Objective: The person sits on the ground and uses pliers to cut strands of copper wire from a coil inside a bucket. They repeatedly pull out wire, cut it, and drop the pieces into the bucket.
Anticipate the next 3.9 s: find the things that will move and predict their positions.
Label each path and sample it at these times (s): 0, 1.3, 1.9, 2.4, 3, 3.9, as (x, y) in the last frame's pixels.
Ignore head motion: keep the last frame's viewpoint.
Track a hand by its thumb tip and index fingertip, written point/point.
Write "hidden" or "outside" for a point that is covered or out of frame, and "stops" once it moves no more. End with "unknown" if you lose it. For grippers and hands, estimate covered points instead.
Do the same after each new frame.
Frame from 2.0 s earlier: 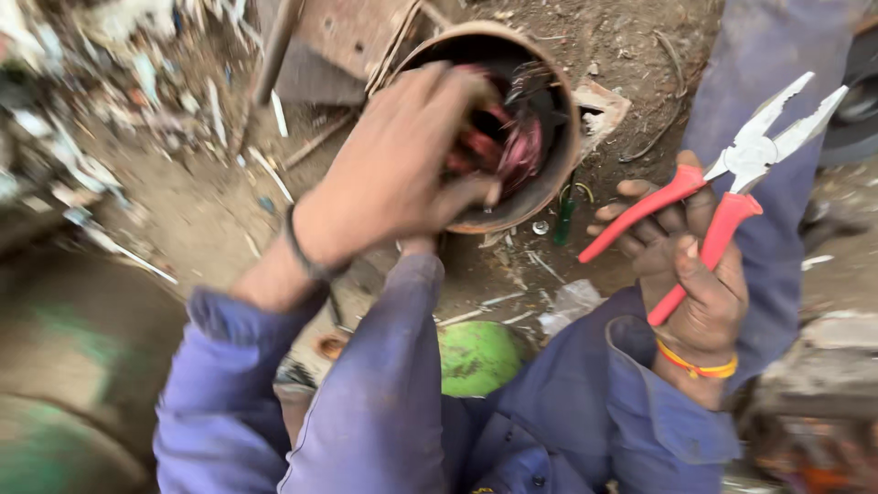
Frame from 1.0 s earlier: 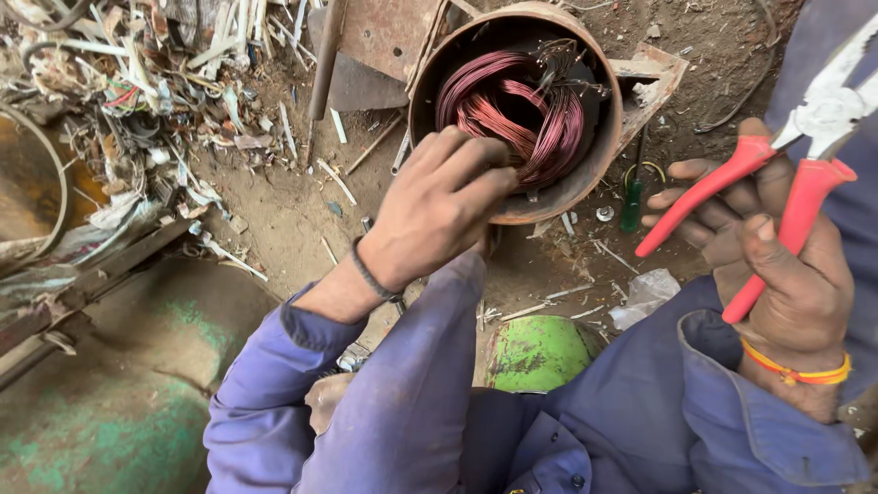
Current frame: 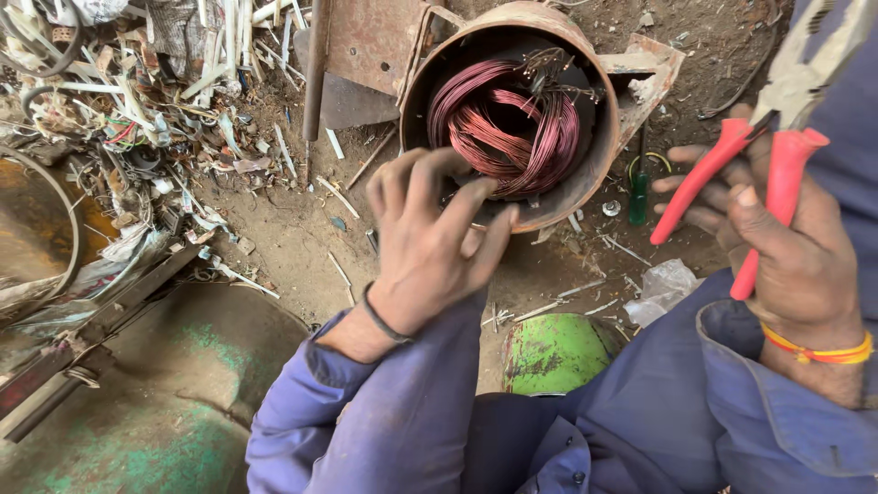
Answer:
red-handled pliers: (768, 134) (698, 204) (656, 257) (649, 220) (649, 186) (690, 297)
rusty bucket-like metal housing: (510, 117) (509, 117) (522, 110) (523, 103) stops
copper wire coil: (505, 126) (506, 120) (525, 113) (536, 104) (540, 101) (535, 111)
left hand: (498, 215)/(483, 192) (502, 164)/(491, 145) (512, 182)/(522, 161) (531, 196)/(535, 169) (550, 203)/(544, 179) (550, 218)/(537, 178)
right hand: (737, 192)/(718, 126) (690, 255)/(673, 202) (667, 347)/(642, 272) (661, 317)/(637, 239) (633, 233)/(660, 210) (662, 338)/(653, 263)

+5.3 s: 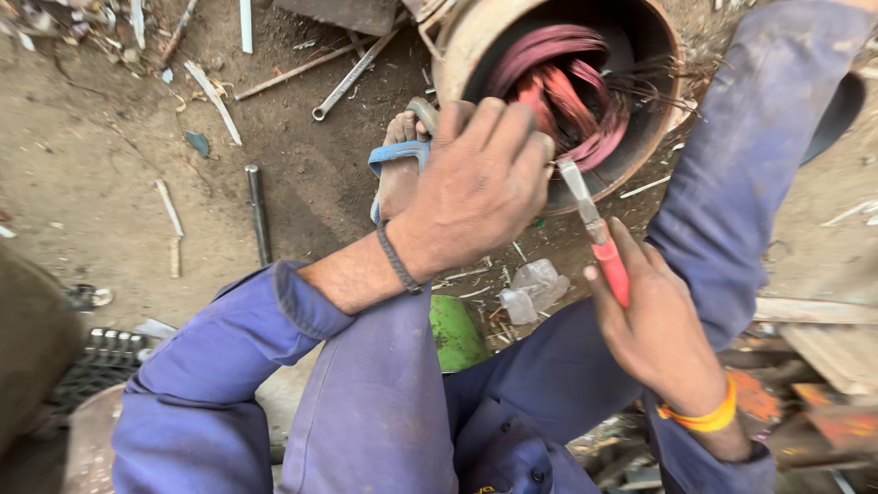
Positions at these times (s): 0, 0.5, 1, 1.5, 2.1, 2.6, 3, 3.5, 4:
red-handled pliers: (598, 236) (613, 222) (609, 216) (616, 219) (608, 205) (674, 332) (627, 214) (591, 239) (604, 276)
copper wire coil: (562, 99) (567, 92) (570, 94) (578, 89) (574, 91) (563, 101) (554, 100) (548, 101) (563, 99)
left hand: (541, 172)/(533, 150) (552, 180)/(549, 152) (552, 181)/(551, 153) (558, 193)/(558, 191) (552, 203)/(553, 182) (532, 189)/(518, 175) (546, 193)/(561, 157) (520, 161)/(526, 151) (535, 173)/(548, 155)
right hand: (591, 271)/(609, 216) (595, 254)/(605, 261) (585, 234)/(582, 253) (597, 236)/(602, 259) (567, 234)/(576, 251) (661, 347)/(624, 291) (626, 225)/(599, 201) (590, 296)/(584, 253) (607, 350)/(598, 296)

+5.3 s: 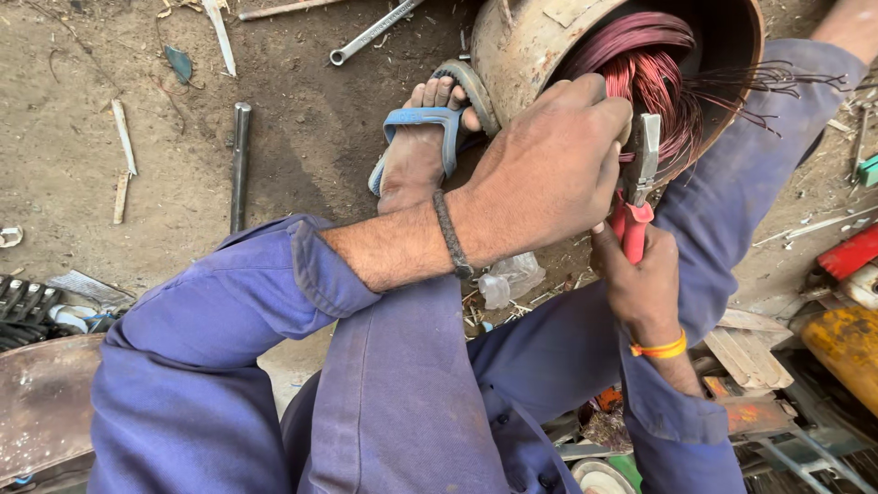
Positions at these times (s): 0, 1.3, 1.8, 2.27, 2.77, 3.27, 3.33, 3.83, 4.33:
red-handled pliers: (635, 195) (633, 215) (626, 236) (634, 218) (759, 314) (762, 228) (763, 231) (749, 232) (747, 230)
rusty bucket-like metal housing: (617, 75) (622, 73) (620, 77) (617, 71) (624, 75) (647, 81) (648, 83) (676, 91) (701, 99)
copper wire coil: (642, 85) (650, 82) (651, 87) (648, 83) (649, 86) (641, 90) (638, 91) (676, 131) (698, 124)
left hand: (606, 151)/(604, 140) (612, 132)/(608, 124) (612, 127)/(612, 121) (613, 121)/(612, 113) (626, 162)/(620, 134) (559, 189)/(573, 170) (545, 196)/(555, 174) (596, 158)/(699, 79) (710, 102)/(737, 2)
right hand: (595, 226)/(598, 249) (592, 238)/(616, 240) (558, 239)/(584, 237) (576, 266)/(590, 250) (660, 345)/(635, 282) (745, 254)/(739, 209) (743, 257)/(734, 215) (736, 261)/(697, 208) (739, 259)/(696, 207)

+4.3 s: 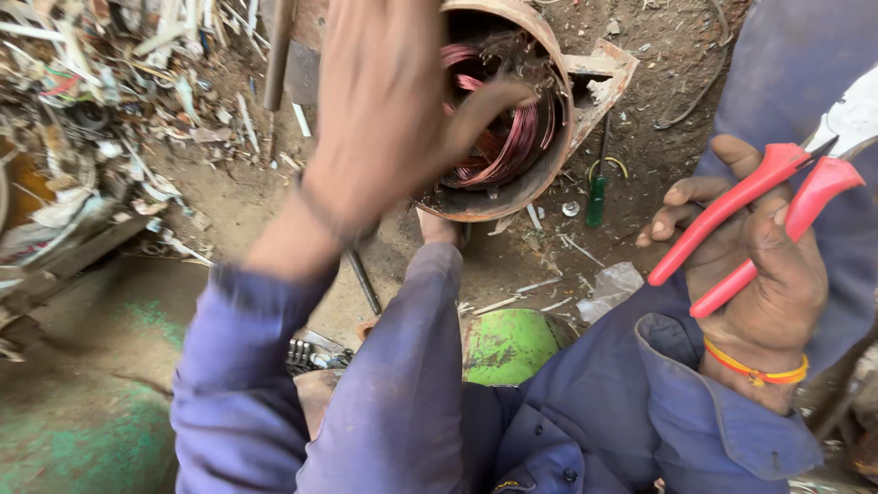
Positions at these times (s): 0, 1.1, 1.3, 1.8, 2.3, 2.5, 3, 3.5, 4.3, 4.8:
red-handled pliers: (804, 170) (585, 260) (561, 241) (596, 189) (602, 204) (619, 207) (627, 204) (643, 190) (796, 314) (828, 179)
rusty bucket-like metal housing: (473, 107) (488, 110) (493, 107) (489, 97) (479, 96) (481, 103) (488, 95) (495, 94) (490, 100) (480, 111)
copper wire coil: (494, 123) (479, 108) (487, 104) (503, 98) (507, 88) (505, 90) (515, 84) (521, 85) (517, 96) (501, 119)
left hand: (492, 102)/(426, 41) (474, 180)/(474, 166) (469, 185)/(479, 170) (490, 202)/(480, 185) (520, 214)/(504, 175) (522, 207)/(503, 154) (523, 198)/(516, 166) (521, 206)/(508, 175) (515, 213)/(499, 173) (495, 167)/(519, 93)
right hand: (775, 219)/(727, 163) (583, 307)/(579, 237) (555, 291)/(560, 224) (580, 247)/(597, 245) (581, 244)/(577, 243) (594, 249)/(597, 257) (607, 245)/(608, 261) (607, 220)/(615, 238) (747, 381)/(729, 249) (785, 229)/(763, 155)

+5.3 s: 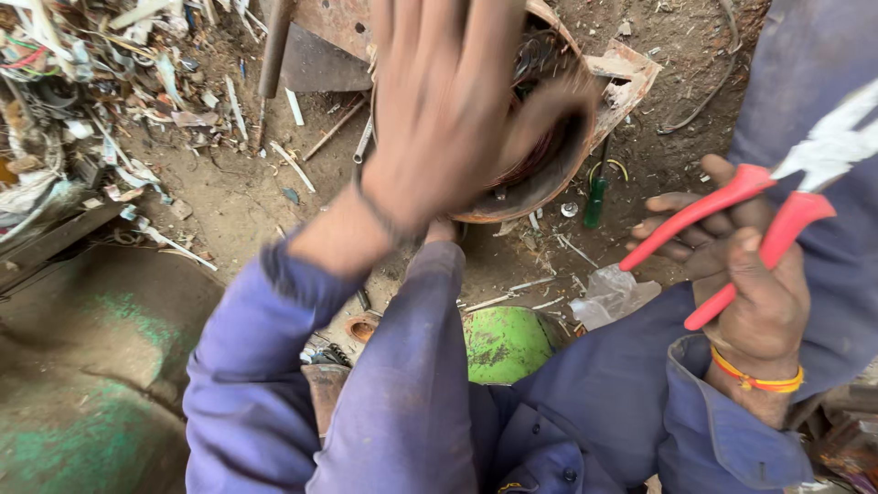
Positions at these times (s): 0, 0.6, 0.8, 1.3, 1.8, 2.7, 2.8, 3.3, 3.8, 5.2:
red-handled pliers: (777, 192) (665, 258) (594, 249) (630, 215) (662, 210) (699, 209) (695, 193) (651, 203) (647, 188) (639, 229)
rusty bucket-like metal housing: (494, 110) (505, 105) (518, 101) (518, 92) (524, 92) (529, 85) (527, 87) (523, 89) stops
copper wire coil: (528, 130) (494, 108) (506, 103) (523, 90) (537, 85) (537, 89) (537, 88) (533, 83) (534, 81) (526, 95)
right hand: (746, 241)/(712, 168) (622, 298)/(621, 263) (583, 303)/(596, 270) (609, 249)/(612, 248) (632, 242)/(631, 263) (642, 259)/(655, 260) (647, 261)/(665, 252) (643, 253)/(642, 236) (628, 226)/(620, 229) (637, 285)/(628, 237)

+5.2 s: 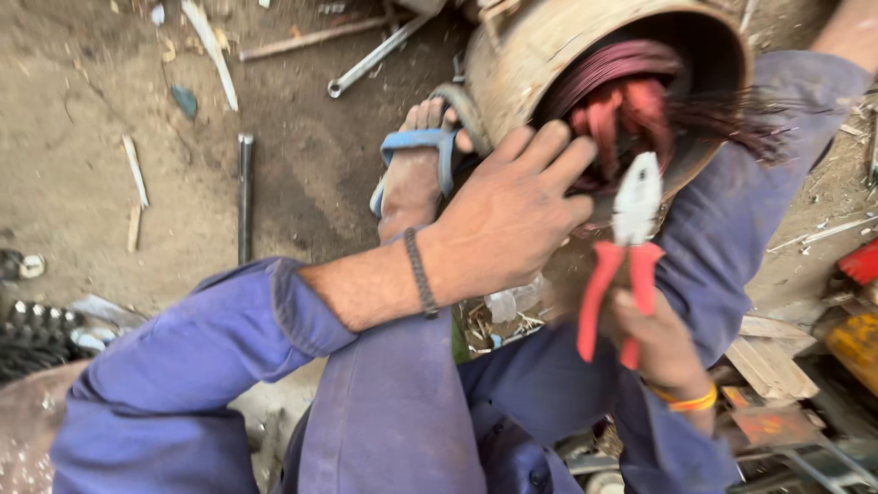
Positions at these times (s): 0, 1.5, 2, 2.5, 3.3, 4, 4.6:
red-handled pliers: (628, 250) (746, 221) (741, 227) (733, 217) (706, 230) (715, 221) (713, 214)
rusty bucket-like metal housing: (606, 96) hidden (606, 105) (574, 104) (589, 111) (572, 99) (573, 101)
copper wire coil: (617, 107) hidden (608, 129) (584, 113) stops
right hand: (629, 298)/(604, 252) (737, 269)/(697, 194) (732, 271)/(697, 197) (727, 263)/(687, 196) (717, 264)/(680, 199) (711, 262)/(675, 198) (704, 247)/(666, 192)

